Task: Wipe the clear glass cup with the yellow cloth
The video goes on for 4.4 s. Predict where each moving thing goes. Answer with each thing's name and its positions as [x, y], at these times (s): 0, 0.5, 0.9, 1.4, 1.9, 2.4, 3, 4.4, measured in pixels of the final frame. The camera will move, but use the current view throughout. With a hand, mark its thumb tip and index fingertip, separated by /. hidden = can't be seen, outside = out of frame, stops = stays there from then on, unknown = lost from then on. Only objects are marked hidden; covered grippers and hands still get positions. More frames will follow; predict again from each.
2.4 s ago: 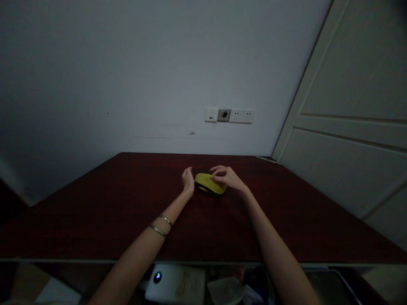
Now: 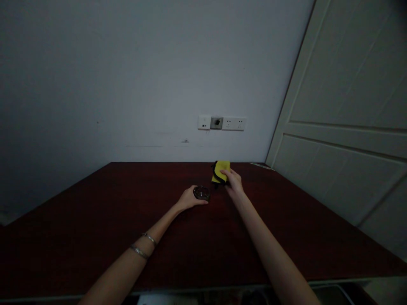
clear glass cup: [202, 193] [204, 174] [198, 172] [196, 170] [195, 167] [194, 168] [196, 164] [194, 174]
yellow cloth with black edging: [221, 173] [208, 171] [204, 173] [206, 165] [199, 170] [201, 176] [217, 163] [205, 171]
left hand: [208, 203]/[201, 189] [212, 185]/[204, 169] [207, 184]/[200, 169] [206, 182]/[198, 166] [203, 179]/[195, 164] [203, 181]/[195, 165] [202, 176]/[194, 165] [198, 166]/[204, 174]
right hand: [221, 171]/[222, 167] [217, 175]/[207, 168] [207, 176]/[199, 176] [207, 175]/[199, 177] [205, 176]/[201, 175] [197, 173]/[198, 175] [220, 161]/[211, 157] [206, 185]/[198, 182]

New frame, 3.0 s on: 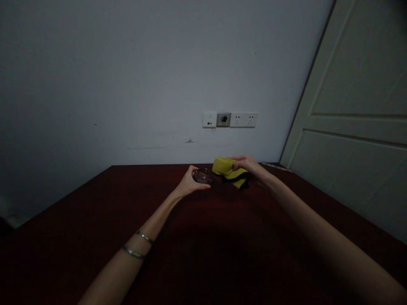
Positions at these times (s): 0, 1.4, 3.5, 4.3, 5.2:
clear glass cup: [203, 176] [202, 189] [201, 184] [201, 193] [208, 172]
yellow cloth with black edging: [228, 171] [214, 182] [211, 182] [221, 184] [207, 183]
left hand: [210, 187]/[200, 172] [204, 173]/[212, 184] [204, 170]/[207, 180] [214, 179]/[211, 197] [203, 158]/[204, 168]
right hand: [233, 169]/[221, 163] [215, 200]/[205, 195] [210, 197]/[202, 192] [217, 200]/[204, 196] [208, 189]/[200, 185]

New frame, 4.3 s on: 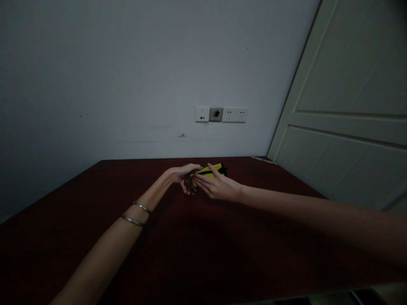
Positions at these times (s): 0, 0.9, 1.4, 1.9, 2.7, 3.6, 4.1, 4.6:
clear glass cup: [192, 181] [199, 162] [196, 158] [194, 153] [196, 161] [195, 168] [189, 168] [192, 165]
yellow cloth with black edging: [211, 173] [198, 171] [204, 165] [207, 169] [207, 162] [208, 156] [200, 163] [206, 166]
left hand: [205, 168]/[201, 185] [194, 149]/[195, 158] [193, 147]/[201, 154] [187, 144]/[193, 147] [186, 146]/[192, 152] [190, 157]/[201, 163] [189, 156]/[195, 163] [194, 159]/[195, 157]
right hand: [206, 187]/[195, 184] [198, 176]/[191, 174] [209, 165]/[203, 160] [211, 167]/[207, 164] [200, 158]/[203, 153] [211, 163]/[206, 153] [198, 180]/[188, 176] [196, 176]/[190, 172]

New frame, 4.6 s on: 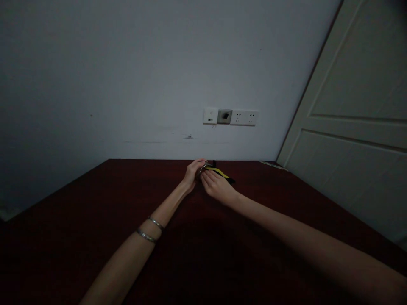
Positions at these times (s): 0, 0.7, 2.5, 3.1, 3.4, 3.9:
clear glass cup: [203, 170] [205, 169] [205, 177] [201, 174] [201, 177] [201, 179]
yellow cloth with black edging: [217, 172] [210, 185] [216, 175] [214, 184] [230, 168] [215, 171]
left hand: [205, 164]/[206, 162] [208, 162]/[212, 163] [213, 164]/[213, 174] [209, 162]/[211, 173] [204, 161]/[211, 174] [203, 162]/[213, 182]
right hand: [206, 182]/[199, 177] [212, 183]/[205, 176] [217, 191]/[205, 181] [219, 187]/[203, 176] [237, 167]/[221, 157] [217, 169]/[207, 162]

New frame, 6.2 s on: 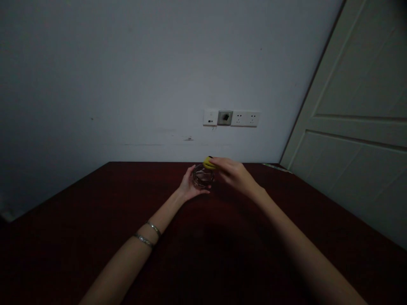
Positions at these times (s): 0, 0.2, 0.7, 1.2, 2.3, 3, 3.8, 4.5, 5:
clear glass cup: [203, 177] [198, 178] [198, 180] [201, 174] [200, 180] [197, 178] [202, 175] [205, 184] [210, 182]
yellow cloth with black edging: [209, 164] [201, 172] [210, 173] [202, 185] [200, 172] [208, 173] [211, 184] [211, 189] [217, 162]
left hand: [196, 165]/[209, 173] [196, 165]/[207, 174] [198, 165]/[208, 176] [200, 166]/[206, 172] [200, 167]/[208, 175] [201, 166]/[205, 179] [200, 162]/[206, 169] [209, 170]/[214, 186] [207, 166]/[219, 182]
right hand: [219, 173]/[207, 162] [211, 182]/[197, 177] [208, 189]/[194, 183] [205, 193]/[195, 179] [215, 181]/[200, 173] [204, 190]/[194, 180] [210, 180]/[203, 174] [220, 193]/[209, 200] [226, 169]/[211, 155]

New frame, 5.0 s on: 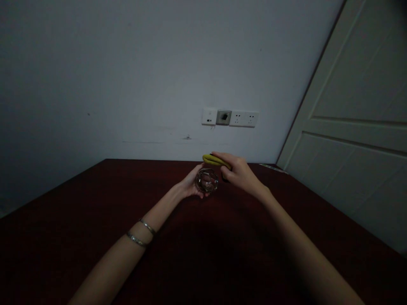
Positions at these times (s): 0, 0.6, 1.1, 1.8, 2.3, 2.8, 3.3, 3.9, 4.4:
clear glass cup: [207, 180] [201, 176] [199, 178] [202, 179] [208, 177] [206, 179] [204, 174] [203, 172] [200, 171]
yellow cloth with black edging: [214, 160] [204, 166] [197, 168] [201, 166] [215, 162] [217, 166] [214, 167] [213, 165] [218, 174]
left hand: [204, 164]/[216, 181] [197, 162]/[208, 167] [195, 162]/[206, 166] [200, 165]/[211, 172] [209, 164]/[220, 175] [207, 165]/[220, 179] [201, 163]/[217, 173] [200, 162]/[215, 169] [198, 164]/[209, 168]
right hand: [223, 167]/[209, 153] [209, 174]/[198, 163] [207, 177]/[194, 168] [211, 174]/[198, 163] [210, 168]/[206, 157] [215, 169]/[207, 159] [218, 170]/[206, 162] [218, 169]/[205, 161] [218, 175]/[205, 167]

